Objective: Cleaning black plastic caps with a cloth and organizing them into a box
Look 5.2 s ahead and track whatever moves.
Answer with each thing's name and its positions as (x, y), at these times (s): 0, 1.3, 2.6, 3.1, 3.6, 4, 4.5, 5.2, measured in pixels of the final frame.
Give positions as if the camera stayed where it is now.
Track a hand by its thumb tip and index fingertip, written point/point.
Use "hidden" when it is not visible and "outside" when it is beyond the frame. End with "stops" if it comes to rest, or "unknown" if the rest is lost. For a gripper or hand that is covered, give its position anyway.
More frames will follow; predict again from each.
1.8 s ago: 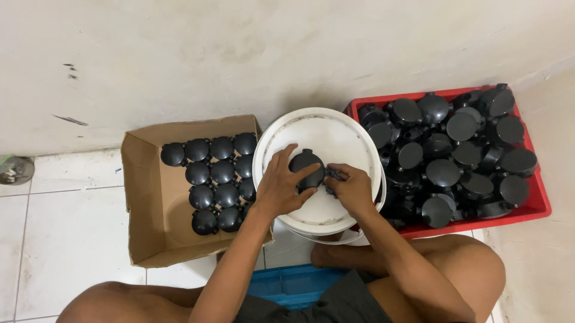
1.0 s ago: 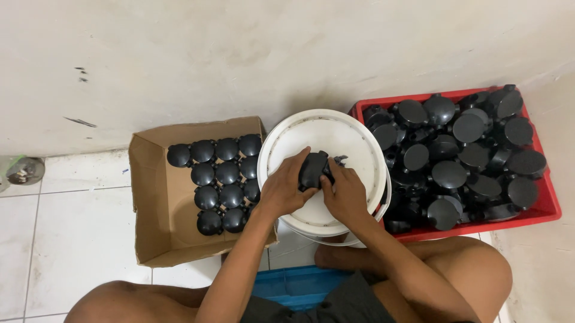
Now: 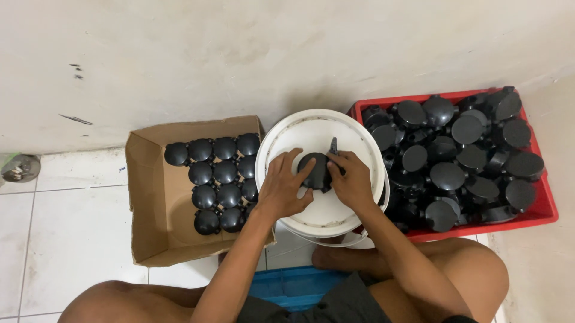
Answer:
blue patterned cloth: (333, 149) (338, 172) (320, 145) (324, 166) (321, 148) (324, 185) (341, 167) (322, 157)
right hand: (329, 161)/(327, 152) (334, 178)/(342, 145) (328, 183)/(325, 153) (340, 163)/(319, 154) (323, 178)/(323, 152) (324, 170)/(310, 164) (354, 183)/(341, 171) (323, 184)/(315, 172)

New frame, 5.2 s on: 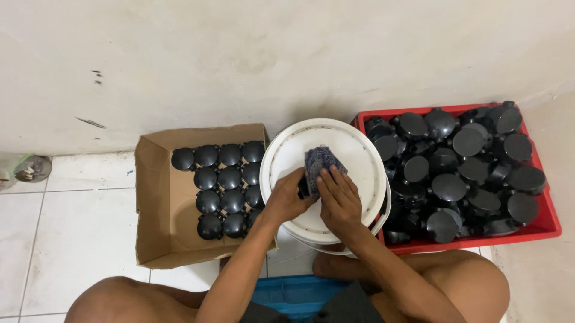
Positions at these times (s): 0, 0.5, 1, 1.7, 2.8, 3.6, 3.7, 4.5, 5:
black plastic cap: (306, 184) (310, 183) (315, 177) (321, 179) (321, 178) (321, 182) (320, 182) (323, 182) (321, 177)
blue patterned cloth: (322, 163) (319, 166) (327, 161) (325, 180) (322, 175) (334, 179) (335, 172) (343, 183) (326, 210)
left hand: (317, 194)/(315, 175) (318, 200)/(306, 164) (315, 196)/(308, 169) (318, 196)/(310, 166) (320, 204)/(310, 168) (322, 208)/(312, 167) (321, 209)/(312, 168) (319, 207)/(312, 165) (324, 205)/(312, 163)
right hand: (322, 189)/(315, 178) (322, 191)/(312, 182) (301, 206)/(305, 172) (314, 214)/(310, 198) (319, 197)/(305, 192) (331, 190)/(324, 189) (333, 181)/(325, 179) (342, 182)/(336, 168) (328, 198)/(320, 191)

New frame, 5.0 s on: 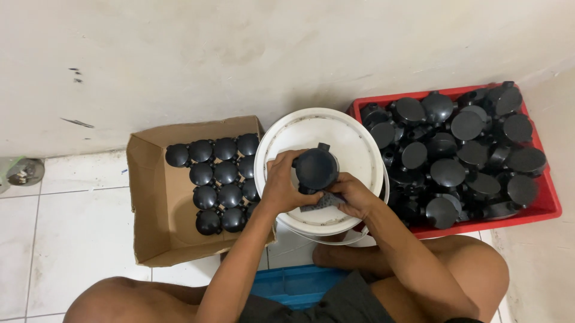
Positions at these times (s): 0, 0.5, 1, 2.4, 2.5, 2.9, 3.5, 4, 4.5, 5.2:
black plastic cap: (316, 168) (314, 163) (318, 166) (311, 174) (311, 171) (314, 175) (313, 174) (314, 177) (309, 171) (159, 140)
blue patterned cloth: (323, 201) (355, 152) (355, 152) (352, 152) (349, 151) (327, 191) (344, 153) (343, 163) stops
left hand: (320, 196)/(306, 153) (322, 188)/(301, 151) (312, 171)/(304, 157) (320, 198)/(308, 157) (320, 195)/(306, 153) (319, 201)/(310, 157) (318, 200)/(311, 159) (315, 203)/(311, 161) (311, 191)/(301, 158) (155, 169)/(141, 128)
right hand: (325, 188)/(316, 181) (323, 185)/(318, 166) (330, 168)/(343, 156) (350, 167)/(349, 154) (348, 163)/(345, 158) (350, 161)/(315, 166) (352, 165)/(346, 148) (331, 191)/(327, 166) (322, 193)/(322, 161) (164, 164)/(161, 132)

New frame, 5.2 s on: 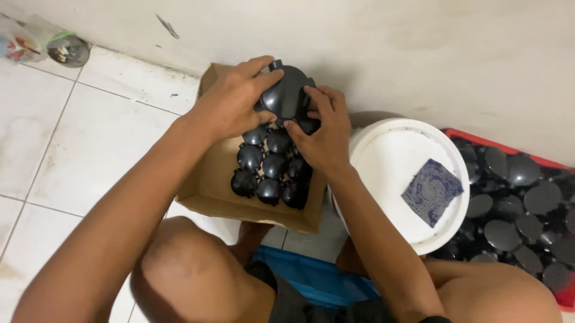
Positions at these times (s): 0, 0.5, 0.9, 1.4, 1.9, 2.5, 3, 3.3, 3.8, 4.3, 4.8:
black plastic cap: (287, 92) (235, 125) (225, 126) stops
black plastic cap: (479, 205) (479, 205) (479, 205) (479, 205) (479, 205) (479, 205) (479, 205) (479, 205) (479, 205) (477, 210) (507, 203)
left hand: (269, 121)/(279, 71) (225, 139)/(221, 111) (223, 138)/(216, 117) (223, 134)/(219, 115) (222, 145)/(220, 116) (258, 112)/(259, 84) (404, 148)/(434, 108) (503, 212)/(555, 176) (490, 216)/(523, 196) (458, 202)/(484, 191) (480, 196)/(516, 184)
right hand: (288, 122)/(305, 87) (236, 138)/(244, 115) (228, 133)/(230, 116) (232, 136)/(234, 122) (235, 145)/(234, 125) (275, 112)/(278, 93) (434, 141)/(454, 121) (537, 199)/(574, 182) (522, 236)/(544, 220) (473, 222)/(491, 207) (501, 218)/(522, 206)

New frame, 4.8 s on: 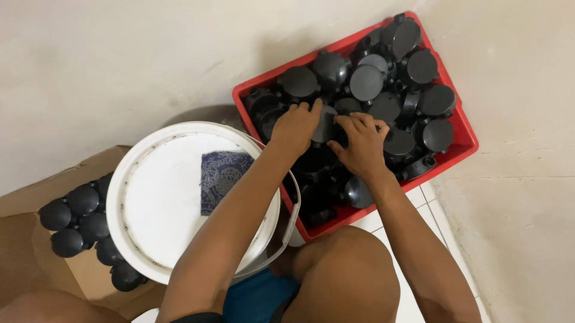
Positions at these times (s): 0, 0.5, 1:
black plastic cap: (324, 124) (245, 117) (144, 202)
left hand: (299, 135)/(317, 100) (221, 138)/(221, 83) (116, 215)/(115, 196)
right hand: (331, 141)/(336, 118) (274, 140)/(272, 108) (164, 196)/(178, 184)

